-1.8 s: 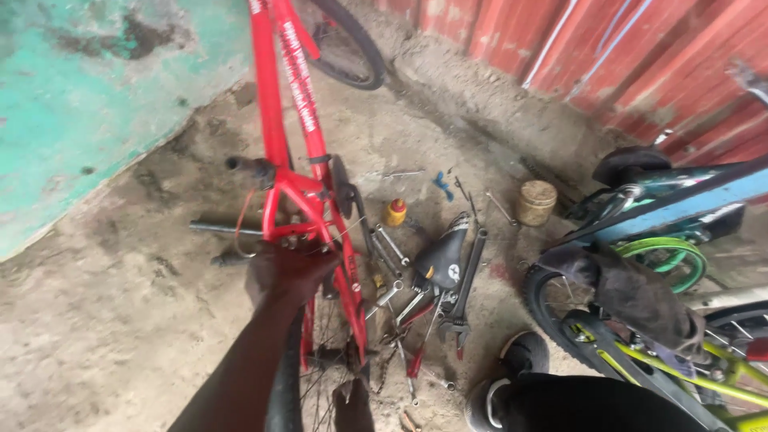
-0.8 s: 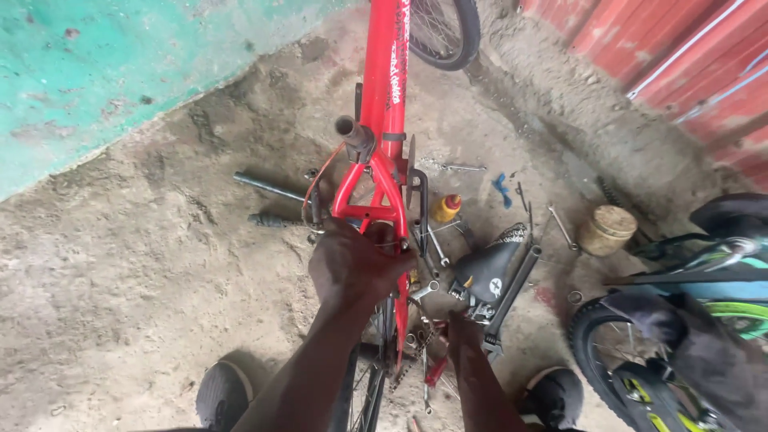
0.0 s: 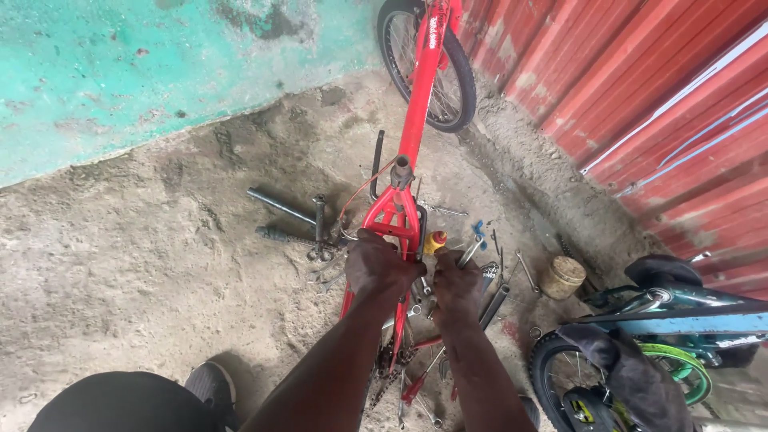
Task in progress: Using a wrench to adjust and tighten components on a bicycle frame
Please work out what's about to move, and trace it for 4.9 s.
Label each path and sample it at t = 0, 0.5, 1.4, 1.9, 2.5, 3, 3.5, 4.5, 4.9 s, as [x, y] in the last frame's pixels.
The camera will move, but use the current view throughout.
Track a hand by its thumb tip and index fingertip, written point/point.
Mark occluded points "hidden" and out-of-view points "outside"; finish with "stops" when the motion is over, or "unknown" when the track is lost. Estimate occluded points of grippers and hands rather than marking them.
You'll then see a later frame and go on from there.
silver combination wrench: [470, 252] [492, 250] [413, 242] [419, 238] [417, 241] [417, 247] [425, 245] [431, 257] [433, 270]
left hand: [420, 263]/[374, 249] [425, 265]/[373, 247] [406, 256]/[372, 245] [417, 261]/[373, 245] [415, 263]/[374, 247] [419, 261]/[373, 245] [417, 266]/[373, 244] [430, 276]/[364, 242] [428, 271]/[365, 242]
right hand: [440, 250]/[440, 262] [457, 249]/[462, 250] [418, 252]/[432, 257] [419, 255]/[434, 257] [421, 256]/[433, 257] [419, 258]/[432, 260] [429, 258]/[436, 253] [449, 247]/[448, 254] [438, 279]/[433, 287]

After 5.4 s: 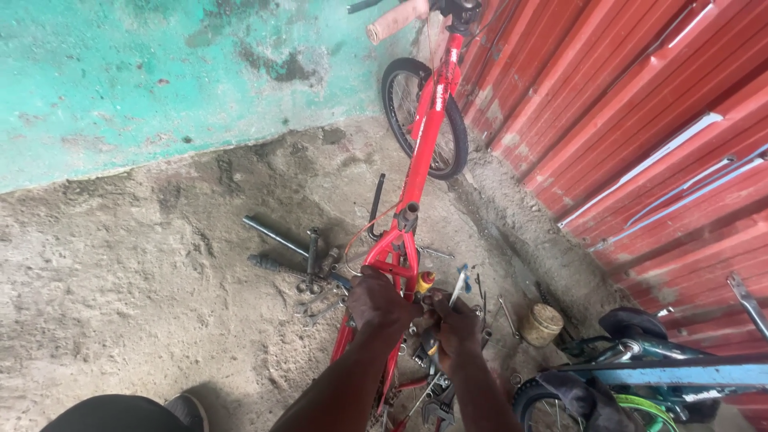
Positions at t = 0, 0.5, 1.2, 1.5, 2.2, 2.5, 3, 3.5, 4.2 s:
silver combination wrench: [458, 287] [470, 284] [429, 297] [435, 304] [429, 263] [450, 282] [437, 313] [428, 293] [422, 292]
right hand: [437, 298]/[433, 295] [460, 301]/[454, 296] [438, 298]/[452, 295] [448, 313]/[441, 317] [432, 264]/[423, 265] [452, 280]/[454, 277] [453, 328]/[448, 331] [442, 288]/[445, 285] [420, 272]/[422, 274]

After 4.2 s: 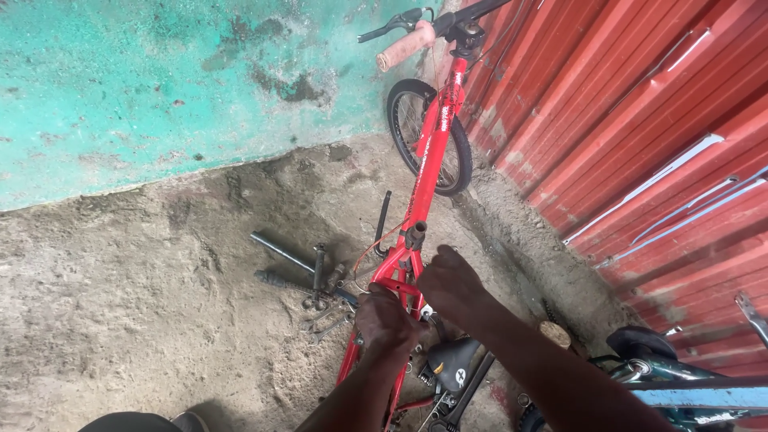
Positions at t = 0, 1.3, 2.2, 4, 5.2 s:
silver combination wrench: [428, 310] [430, 308] [410, 377] [437, 366] hidden
red bicycle: [418, 217] [417, 217] [419, 221] [441, 227] hidden
left hand: [431, 323]/[376, 298] [427, 322]/[374, 298] [400, 327]/[372, 301] [365, 338]/[359, 336] unknown
right hand: [426, 290]/[429, 292] [432, 291]/[435, 292] [415, 373]/[412, 372] [407, 395]/[424, 381] unknown

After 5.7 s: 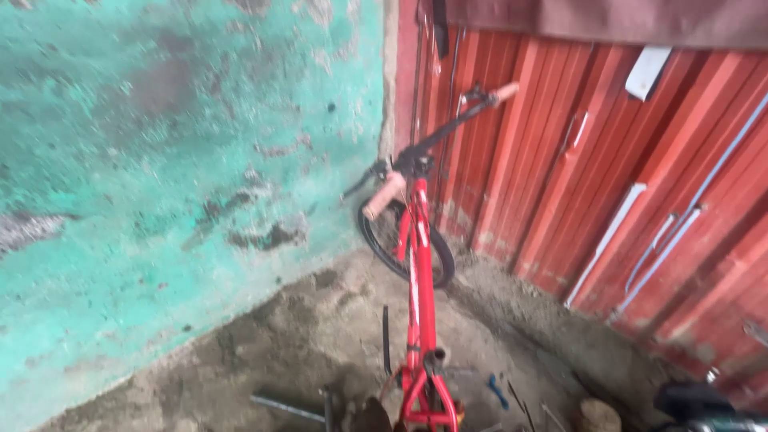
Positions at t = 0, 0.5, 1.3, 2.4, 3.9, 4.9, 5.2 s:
silver combination wrench: hidden [489, 374] [461, 388] [490, 409] outside outside outside
red bicycle: hidden [437, 351] [433, 351] [435, 365] [428, 355] [433, 360] [424, 361]

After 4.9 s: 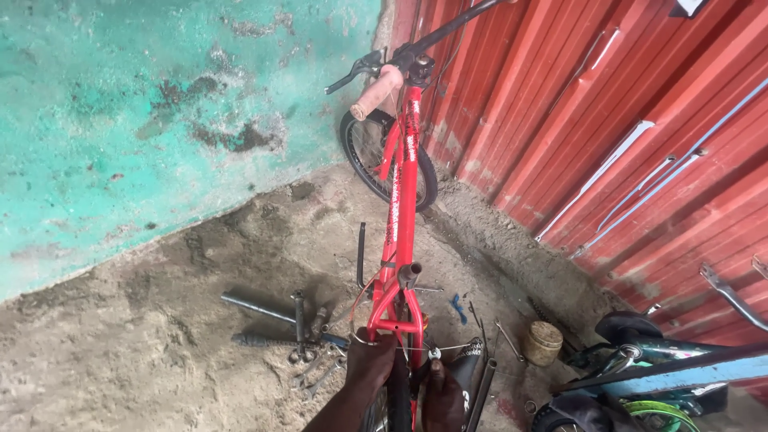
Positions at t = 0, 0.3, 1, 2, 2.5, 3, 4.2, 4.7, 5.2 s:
silver combination wrench: [434, 359] [460, 362] [447, 347] [445, 351] [441, 354] [444, 355] [438, 358] [466, 342] [461, 327]
left hand: [394, 338]/[387, 341] [387, 338]/[383, 339] [391, 341]/[386, 341] [392, 344]/[388, 338] [390, 341]/[385, 339] [390, 342]/[386, 343] [432, 371]/[421, 373] [425, 358]/[419, 357] [424, 360]/[421, 358]
right hand: [437, 365]/[426, 371] [436, 370]/[451, 356] [429, 363]/[426, 359] [456, 358]/[457, 361] [451, 359]/[449, 366] [457, 360]/[454, 373] [441, 373]/[438, 383] [466, 348]/[453, 359] [468, 338]/[455, 346]

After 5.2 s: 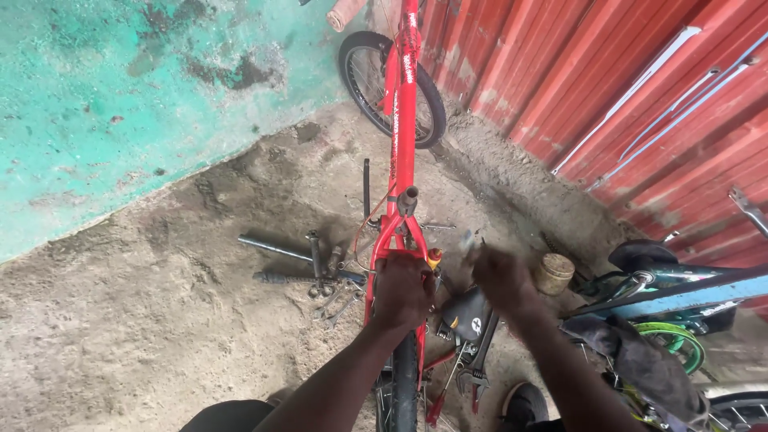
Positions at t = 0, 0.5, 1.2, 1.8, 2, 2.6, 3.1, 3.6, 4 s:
silver combination wrench: [469, 244] [451, 282] [446, 276] [443, 274] [445, 276] [470, 267] [475, 271] [466, 273] [449, 272]
right hand: [476, 253]/[464, 263] [456, 287]/[457, 298] [456, 278]/[463, 292] [451, 278]/[457, 283] [454, 273]/[455, 282] [490, 264]/[487, 263] [494, 270]/[490, 268] [483, 269]/[489, 274] [456, 270]/[471, 281]

